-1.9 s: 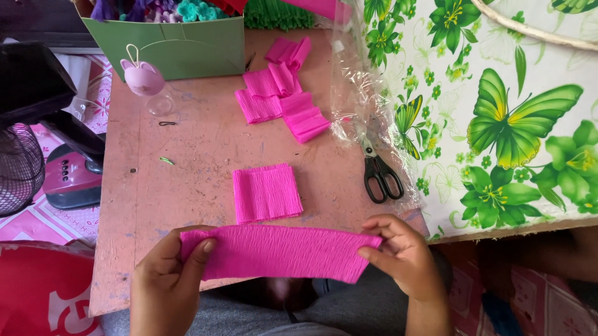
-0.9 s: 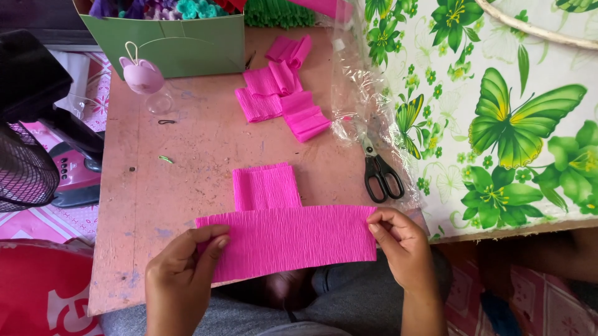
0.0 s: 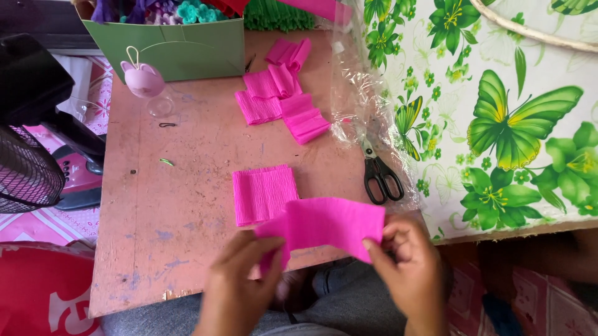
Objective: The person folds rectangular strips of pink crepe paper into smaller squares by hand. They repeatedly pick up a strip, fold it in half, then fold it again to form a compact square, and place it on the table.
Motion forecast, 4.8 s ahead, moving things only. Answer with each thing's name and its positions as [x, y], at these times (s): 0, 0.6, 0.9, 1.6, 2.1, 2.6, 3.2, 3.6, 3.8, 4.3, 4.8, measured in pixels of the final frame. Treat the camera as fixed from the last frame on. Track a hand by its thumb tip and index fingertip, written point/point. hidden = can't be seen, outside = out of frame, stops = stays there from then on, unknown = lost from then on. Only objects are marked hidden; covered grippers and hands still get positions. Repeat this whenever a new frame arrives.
pink crepe paper strip: [316, 225] [320, 245] [315, 257] [305, 261] [303, 254] [300, 250] [270, 195] stops
left hand: [281, 257]/[285, 243] [337, 279]/[326, 256] [309, 263]/[309, 271] [279, 258]/[282, 267] [273, 253]/[249, 210] [267, 251]/[250, 229] [249, 199]/[243, 190] [246, 195]/[245, 184] [246, 197]/[246, 187] [242, 199]/[244, 190] [243, 201]/[245, 191]
right hand: [366, 245]/[381, 238] [324, 283]/[328, 260] [339, 274]/[345, 245] [323, 271]/[337, 230] [335, 259]/[346, 226] [336, 253]/[343, 234] [296, 197]/[292, 186] [293, 193]/[289, 182] [294, 193]/[289, 183] [291, 199]/[285, 187] [292, 198]/[288, 187]

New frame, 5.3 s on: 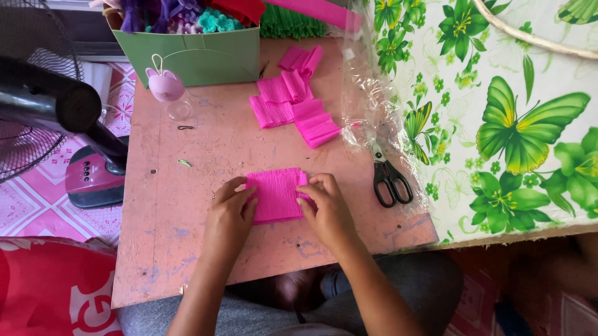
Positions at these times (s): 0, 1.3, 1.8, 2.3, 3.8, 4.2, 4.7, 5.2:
pink crepe paper strip: [315, 124] [315, 124] [315, 124] [315, 124] [328, 268] [337, 263] [370, 285] [357, 274]
left hand: [254, 200]/[254, 189] [267, 215]/[272, 199] [267, 211]/[271, 200] [275, 211]/[267, 199] [335, 278]/[328, 262] [337, 281]/[326, 262] [335, 306]/[366, 297] [352, 281]/[338, 255]
right hand: [300, 199]/[298, 189] [305, 203]/[301, 185] [306, 203]/[301, 185] [305, 205]/[300, 185] [365, 250]/[362, 235] [383, 252]/[380, 247] [385, 262]/[382, 243] [374, 255]/[363, 247]

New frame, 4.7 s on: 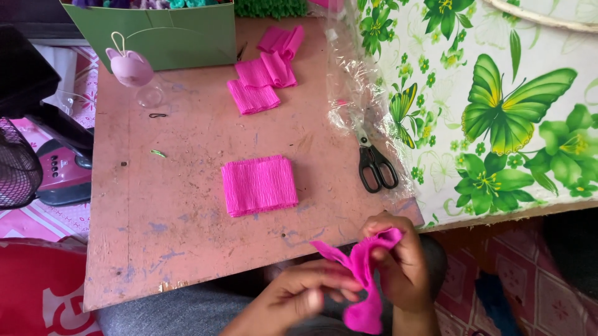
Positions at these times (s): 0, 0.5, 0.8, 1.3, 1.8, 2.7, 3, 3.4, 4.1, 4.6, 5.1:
pink crepe paper strip: [363, 275] [349, 264] [339, 262] [328, 257] [313, 252] [280, 252] [291, 232] [300, 222] [315, 221] [330, 223] [314, 225]
left hand: [327, 299]/[358, 287] [344, 272]/[328, 245] [323, 260]/[317, 256] [293, 248]/[286, 250] [298, 253]/[301, 245] [217, 226]/[222, 224] [216, 221]/[220, 222] [217, 222]/[221, 225] [235, 229]/[238, 230] [291, 240]/[286, 249] [321, 252]/[322, 249]
right hand: [377, 251]/[373, 231] [365, 244]/[354, 236] [368, 237]/[352, 232] [366, 232]/[351, 227] [371, 260]/[338, 207] [330, 277]/[333, 270] [360, 240]/[364, 223] [372, 223]/[373, 207] [396, 214]/[391, 202] [377, 235]/[383, 230] [323, 256]/[328, 253]

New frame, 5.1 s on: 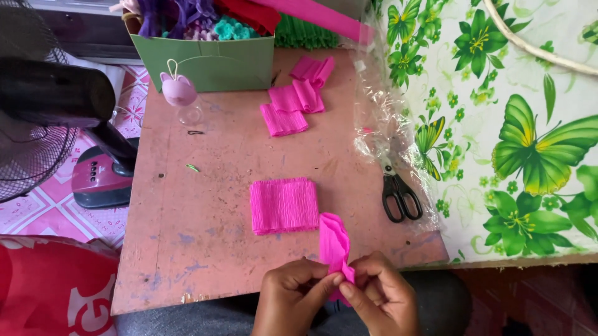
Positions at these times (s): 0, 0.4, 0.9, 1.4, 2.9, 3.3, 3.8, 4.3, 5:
pink crepe paper strip: [335, 250] [326, 247] [329, 249] [330, 245] [326, 284] [314, 259] [301, 210] [289, 199] [283, 202]
left hand: [341, 279]/[342, 276] [334, 272]/[333, 278] [334, 276]/[337, 273] [333, 276]/[338, 271] [302, 275]/[307, 268] [272, 254]/[278, 254] [261, 217]/[279, 207] [255, 199]/[268, 195] [251, 210]/[263, 197]
right hand: [344, 283]/[348, 281] [346, 280]/[349, 275] [338, 277]/[344, 272] [332, 284]/[339, 273] [328, 289]/[330, 276] [344, 260]/[349, 240] [331, 212]/[329, 204] [313, 193]/[309, 185] [312, 202]/[306, 192]

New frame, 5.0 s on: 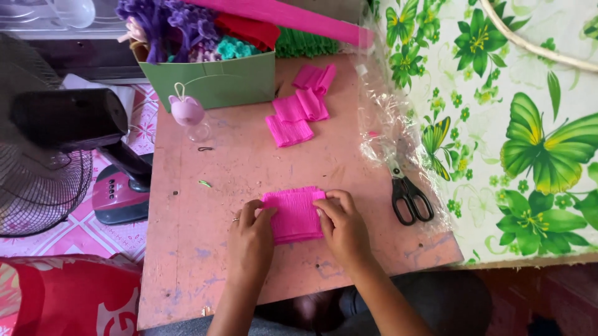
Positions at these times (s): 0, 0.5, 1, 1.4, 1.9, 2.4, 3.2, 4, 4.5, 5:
left hand: [262, 222]/[273, 208] [313, 243]/[300, 191] [303, 247]/[305, 195] [304, 246]/[302, 193] [307, 245]/[304, 194] [307, 245]/[304, 196] [310, 243]/[308, 209] stops
right hand: [322, 211]/[315, 202] [331, 204]/[323, 196] [336, 202]/[327, 192] [336, 203]/[328, 192] [323, 227]/[324, 200] [320, 237]/[323, 204] [319, 236]/[318, 223] [320, 240]/[321, 220] unknown

